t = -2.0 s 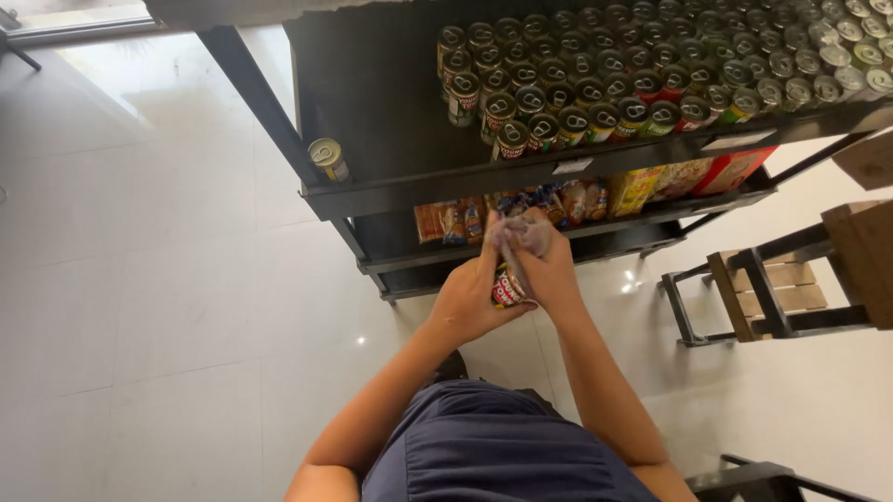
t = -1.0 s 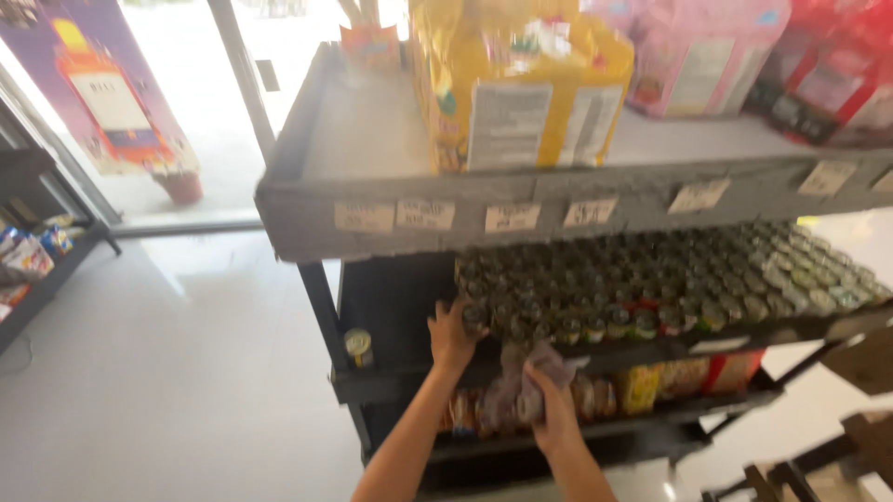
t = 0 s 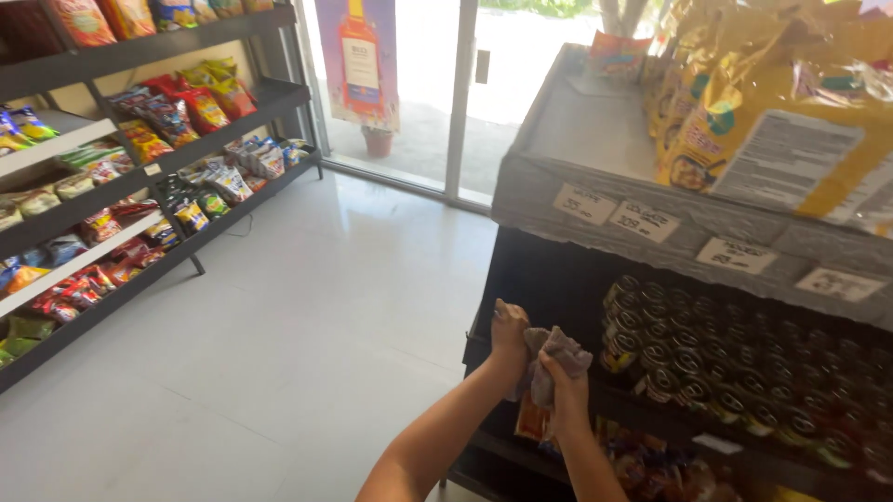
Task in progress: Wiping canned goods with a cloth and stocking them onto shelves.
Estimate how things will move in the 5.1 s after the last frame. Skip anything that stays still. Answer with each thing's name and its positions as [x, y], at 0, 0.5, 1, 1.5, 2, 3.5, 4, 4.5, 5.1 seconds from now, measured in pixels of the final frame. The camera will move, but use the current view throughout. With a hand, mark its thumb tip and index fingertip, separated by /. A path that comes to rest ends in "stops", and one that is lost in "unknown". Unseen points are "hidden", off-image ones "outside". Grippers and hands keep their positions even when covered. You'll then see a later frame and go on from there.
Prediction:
purple-grey cloth: [554, 363] [597, 362] [593, 437] outside outside outside outside outside outside
small green Young's Town can: [502, 311] [542, 343] [557, 395] [576, 494] outside outside outside outside outside
left hand: [520, 332]/[509, 307] [549, 355]/[549, 319] [570, 397]/[558, 400] outside/[587, 489] outside/[591, 499] outside/[605, 496] outside outside [609, 487]/[629, 499]
right hand: [542, 352]/[547, 343] [590, 359]/[612, 349] [573, 438]/[580, 424] [603, 474]/[604, 473] outside outside outside outside outside

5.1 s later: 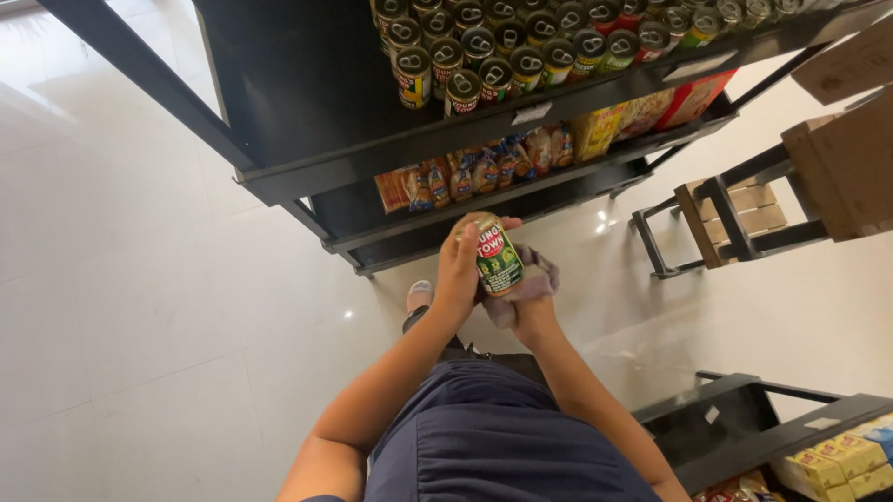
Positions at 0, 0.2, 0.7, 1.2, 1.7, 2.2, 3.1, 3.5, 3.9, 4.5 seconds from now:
purple-grey cloth: [527, 283] [530, 249] [474, 198] [504, 127] [464, 136] [516, 191] [790, 267] outside outside outside
small green Young's Town can: [495, 257] [472, 228] [428, 164] [398, 73] [433, 91] [433, 91] hidden hidden hidden hidden
left hand: [470, 223]/[492, 217] [448, 217]/[463, 195] [446, 160]/[449, 152] [433, 97]/[383, 72] [432, 126]/[412, 84] [488, 182]/[485, 159] [751, 262]/[788, 238] outside outside outside
right hand: [493, 276]/[500, 253] [516, 245]/[519, 227] [460, 198]/[474, 174] [511, 111]/[519, 102] [451, 132]/[468, 108] [513, 185]/[524, 166] [780, 266]/[836, 243] outside outside outside

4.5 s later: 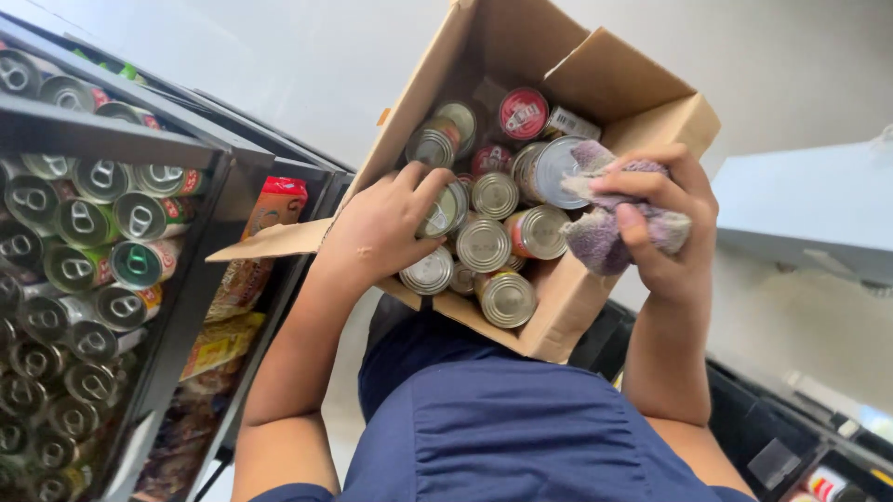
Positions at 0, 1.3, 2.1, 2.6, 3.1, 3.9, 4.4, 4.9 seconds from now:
purple-grey cloth: [618, 212] [607, 205] [643, 220] [628, 222] [563, 267] [471, 377] outside [259, 462]
wide orange and yellow can: [483, 244] [562, 148] [619, 150] [602, 161] [530, 290] [357, 399] [270, 455] outside
can with yellow-green pull-tab lid: [441, 208] [458, 168] [496, 199] [455, 235] stops
left hand: [437, 246]/[448, 177] [427, 193]/[479, 146] [487, 227]/[516, 160] [480, 265]/[502, 175] [544, 310]/[537, 209] [507, 337]/[451, 241] [308, 440]/[280, 399] outside
right hand: [628, 214]/[610, 189] [564, 205]/[607, 142] [636, 181]/[659, 146] [605, 196]/[641, 151] [547, 323]/[556, 212] [472, 413]/[469, 384] outside/[292, 501] [253, 446]/[247, 432]

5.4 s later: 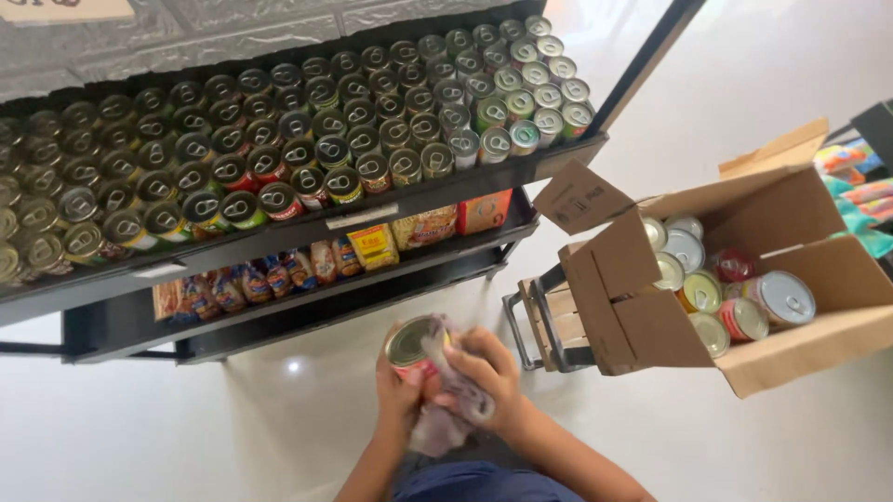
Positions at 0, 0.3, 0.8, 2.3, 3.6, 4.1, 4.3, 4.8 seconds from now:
purple-grey cloth: [452, 397] [379, 377] [178, 451] outside [44, 428] [83, 327] [56, 296] [97, 281]
wide orange and yellow can: [416, 351] [345, 355] outside outside outside outside outside outside
left hand: [430, 364]/[404, 322] [314, 364]/[364, 338] outside/[45, 450] outside outside outside [4, 223]/outside outside
right hand: [433, 401]/[449, 347] [382, 390]/[363, 398] [135, 419]/[114, 387] outside [23, 383]/[78, 355] [36, 294]/[126, 259] [2, 267]/[88, 215] [64, 247]/[123, 213]

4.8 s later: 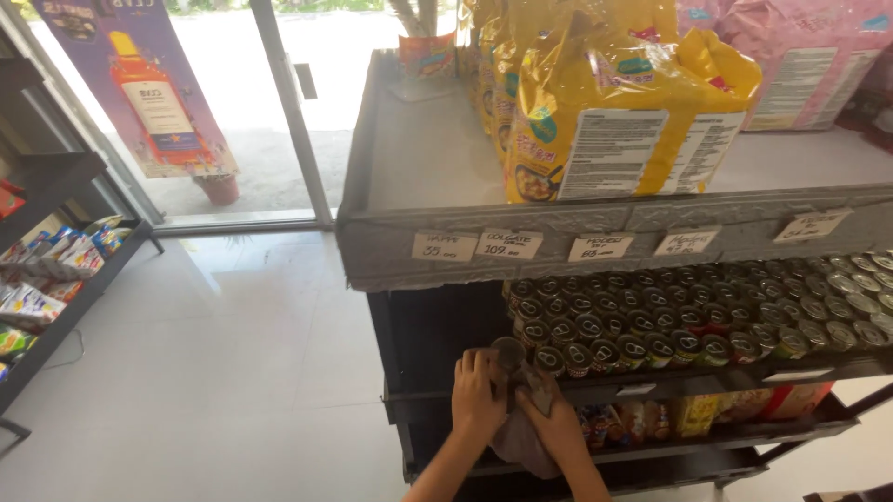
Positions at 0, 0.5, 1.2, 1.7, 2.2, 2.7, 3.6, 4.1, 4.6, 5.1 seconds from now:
purple-grey cloth: [525, 425] outside outside outside outside outside outside outside outside outside
wide orange and yellow can: [507, 358] [574, 342] stops
left hand: [499, 378]/[492, 353] outside outside outside outside outside outside outside outside outside
right hand: [521, 390]/[542, 367] outside outside outside outside outside outside outside outside outside

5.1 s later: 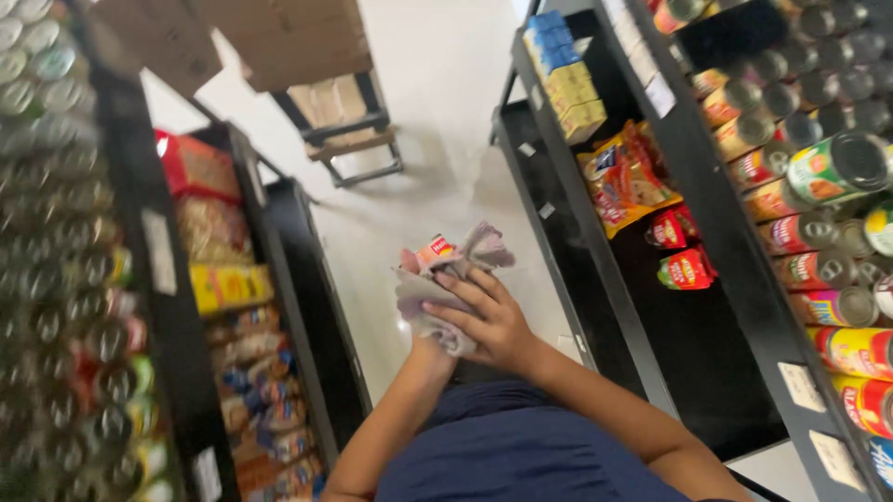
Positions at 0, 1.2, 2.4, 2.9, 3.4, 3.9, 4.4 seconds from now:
purple-grey cloth: [446, 290] outside outside outside outside outside outside
wide orange and yellow can: [434, 257] outside outside outside outside outside outside
left hand: [407, 266]/[454, 260] outside outside outside outside outside outside
right hand: [436, 332]/[430, 297] outside outside outside outside outside outside

